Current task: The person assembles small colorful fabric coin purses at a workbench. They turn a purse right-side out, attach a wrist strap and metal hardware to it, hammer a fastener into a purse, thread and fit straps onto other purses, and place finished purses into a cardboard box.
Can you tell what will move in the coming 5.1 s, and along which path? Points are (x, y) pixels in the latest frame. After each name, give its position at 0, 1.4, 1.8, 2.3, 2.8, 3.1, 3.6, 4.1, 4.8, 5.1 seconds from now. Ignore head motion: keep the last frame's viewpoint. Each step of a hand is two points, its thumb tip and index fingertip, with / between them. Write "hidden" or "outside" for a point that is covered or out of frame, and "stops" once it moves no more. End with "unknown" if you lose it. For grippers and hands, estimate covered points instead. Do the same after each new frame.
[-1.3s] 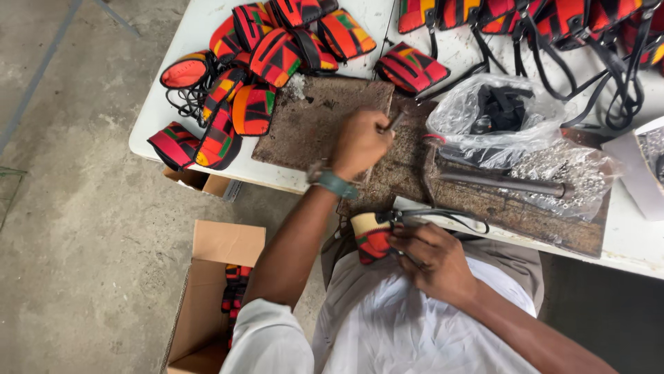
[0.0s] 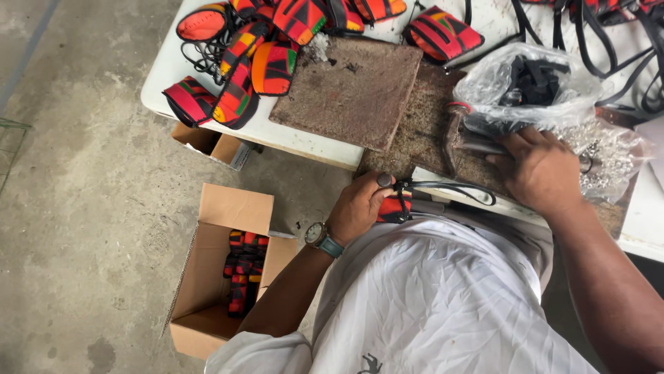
red patterned purse with cream stripe and strap: (392, 207) (390, 202) (374, 213) (384, 214) (406, 200) (395, 190) (398, 175) (405, 179) (408, 201) (408, 219)
metal rivet setter rod: (385, 182) (370, 178) (370, 185) (380, 185) (398, 175) (367, 169) (384, 155) (395, 158) (402, 185) (399, 200)
claw hammer: (493, 153) (517, 143) (535, 136) (535, 136) (535, 136) (535, 136) (535, 136) (535, 136) (512, 148) (532, 136)
left hand: (385, 191)/(389, 178) (380, 186)/(380, 174) (371, 191)/(374, 184) (381, 191)/(387, 183) (399, 181)/(403, 172) (368, 173)/(367, 162) (388, 162)/(390, 155) (406, 165)/(406, 158) (407, 191)/(401, 185) (404, 205)/(404, 197)
right hand: (488, 157)/(503, 140) (472, 178)/(482, 139) (447, 151)/(442, 146) (411, 250)/(415, 206) (415, 224)/(420, 200) (413, 212)/(411, 197) (406, 208)/(387, 189) (412, 203)/(402, 192) (505, 150)/(516, 138) (521, 159)/(539, 146)

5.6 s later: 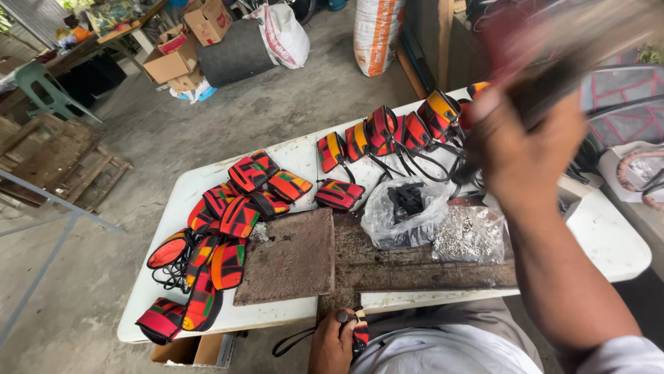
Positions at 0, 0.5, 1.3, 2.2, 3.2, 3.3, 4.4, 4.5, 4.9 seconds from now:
red patterned purse with cream stripe and strap: (359, 330) (364, 319) hidden (416, 193) (408, 206) (394, 195) (384, 76) (384, 78) (404, 94)
metal rivet setter rod: (342, 317) (343, 313) hidden (378, 233) hidden hidden (342, 223) stops
claw hammer: (534, 88) (407, 248) (424, 247) stops
red patterned purse with yellow corners: (339, 194) (339, 194) (339, 194) (339, 194) (339, 194) (339, 194) (339, 194) (334, 152) (331, 153)
left hand: (351, 321)/(349, 315) (353, 310)/(352, 302) (356, 243)/(350, 236) (396, 196)/(397, 183) (381, 195)/(381, 186) (374, 180)/(375, 174) (321, 148)/(310, 135) (330, 145)/(312, 128) (333, 150)/(323, 139)
right hand: (490, 111)/(505, 111) (409, 249)/(402, 233) (400, 253)/(394, 245) (443, 192)/(463, 164) (483, 142)/(451, 145) (446, 170)/(436, 155) (393, 91)/(398, 71) (398, 89)/(402, 73) (463, 122)/(460, 94)

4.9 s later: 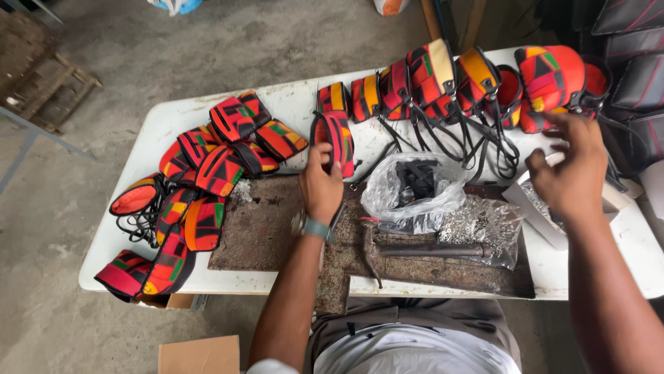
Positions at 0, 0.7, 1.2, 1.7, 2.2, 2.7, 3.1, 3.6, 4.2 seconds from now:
red patterned purse with yellow corners: (333, 143) (440, 235) (400, 239) (384, 253) (374, 248) (369, 247) (368, 244) (375, 236) (416, 231)
left hand: (340, 156)/(328, 139) (469, 302)/(468, 254) (374, 213)/(413, 209) (362, 228)/(389, 204) (453, 278)/(433, 263) (416, 261)/(396, 236) (416, 248)/(396, 223) (399, 241)/(386, 227) (461, 233)/(447, 223)
right hand: (537, 152)/(548, 112) (574, 217)/(463, 191) (576, 306)/(488, 224) (478, 300)/(460, 239) (461, 280)/(453, 278) (513, 235)/(510, 228) (509, 226)/(517, 233) (507, 239)/(512, 228) (477, 245)/(500, 234)

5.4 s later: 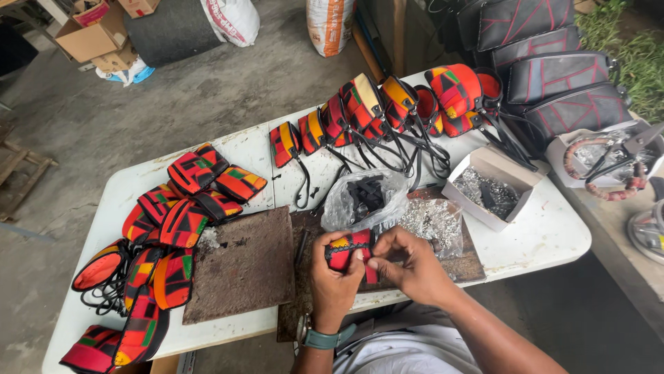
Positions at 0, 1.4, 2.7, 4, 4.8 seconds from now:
red patterned purse with yellow corners: (353, 255) (334, 250) (355, 235) (355, 245) (406, 332)
left hand: (359, 253)/(343, 233) (320, 238)/(309, 227) (351, 230)/(343, 217) (337, 234)/(342, 220) (375, 334)/(386, 323)
right hand: (374, 263)/(380, 252) (424, 213)/(427, 212) (378, 237)/(382, 212) (378, 246)/(378, 221) (403, 310)/(394, 283)

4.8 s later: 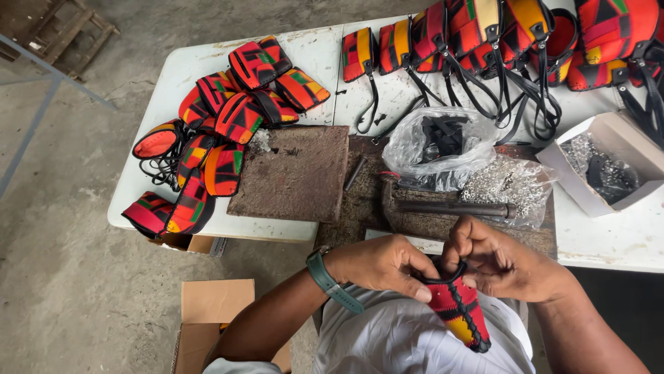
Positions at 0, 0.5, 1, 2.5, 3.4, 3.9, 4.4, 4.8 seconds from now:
red patterned purse with yellow corners: (456, 306) (434, 267) (342, 205) (306, 184) stops
black wrist strap: (399, 118) (399, 118) (399, 118) (392, 208) (399, 138) (390, 146) (379, 151) (398, 152)
clear plastic bag of black tabs: (441, 145) (441, 145) (441, 145) (425, 145) (436, 151) (427, 138) (432, 146) (429, 141)
left hand: (426, 301)/(438, 292) (401, 253)/(408, 254) (327, 194)/(326, 194) (387, 175)/(387, 171) (405, 108)/(406, 100) (383, 106)/(384, 102) (370, 115)/(369, 108) (400, 142)/(398, 123)
right hand: (463, 286)/(461, 255) (435, 243)/(432, 219) (372, 176)/(366, 160) (439, 148)/(438, 139) (408, 140)/(401, 116) (465, 151)/(455, 137) (436, 205)/(436, 179) (452, 174)/(449, 155)

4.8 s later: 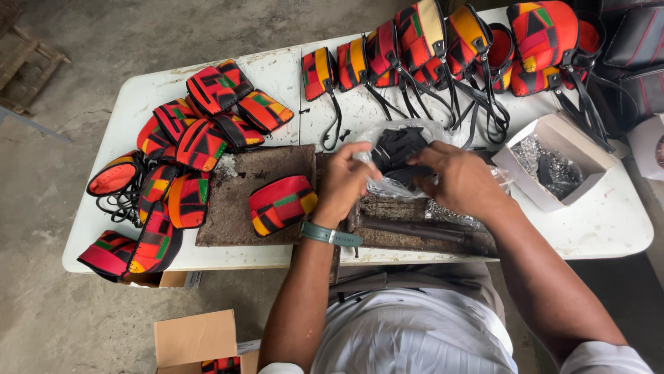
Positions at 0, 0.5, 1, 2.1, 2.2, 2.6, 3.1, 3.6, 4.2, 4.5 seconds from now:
black wrist strap: (371, 168) (396, 167) (396, 167) (574, 107) (492, 69) (284, 131) stops
clear plastic bag of black tabs: (398, 156) (404, 137) (407, 122) (402, 144) (404, 147) (392, 155) (372, 147) (372, 126) (385, 140) (390, 151)
left hand: (370, 159)/(366, 140) (381, 143)/(381, 139) (374, 125)/(370, 115) (385, 181)/(388, 175) (394, 195)/(396, 189) (386, 205)/(385, 201) (378, 189)/(379, 184) (368, 169)/(371, 159) (368, 192)/(371, 181) (374, 200)/(377, 188)
right hand: (424, 186)/(419, 168) (425, 151)/(426, 129) (432, 164)/(407, 127) (547, 100)/(558, 104) (527, 85)/(536, 87) (396, 114)/(398, 94) (396, 170)/(387, 160) (392, 85)/(394, 80) (470, 113)/(461, 107) (461, 135)/(455, 127)

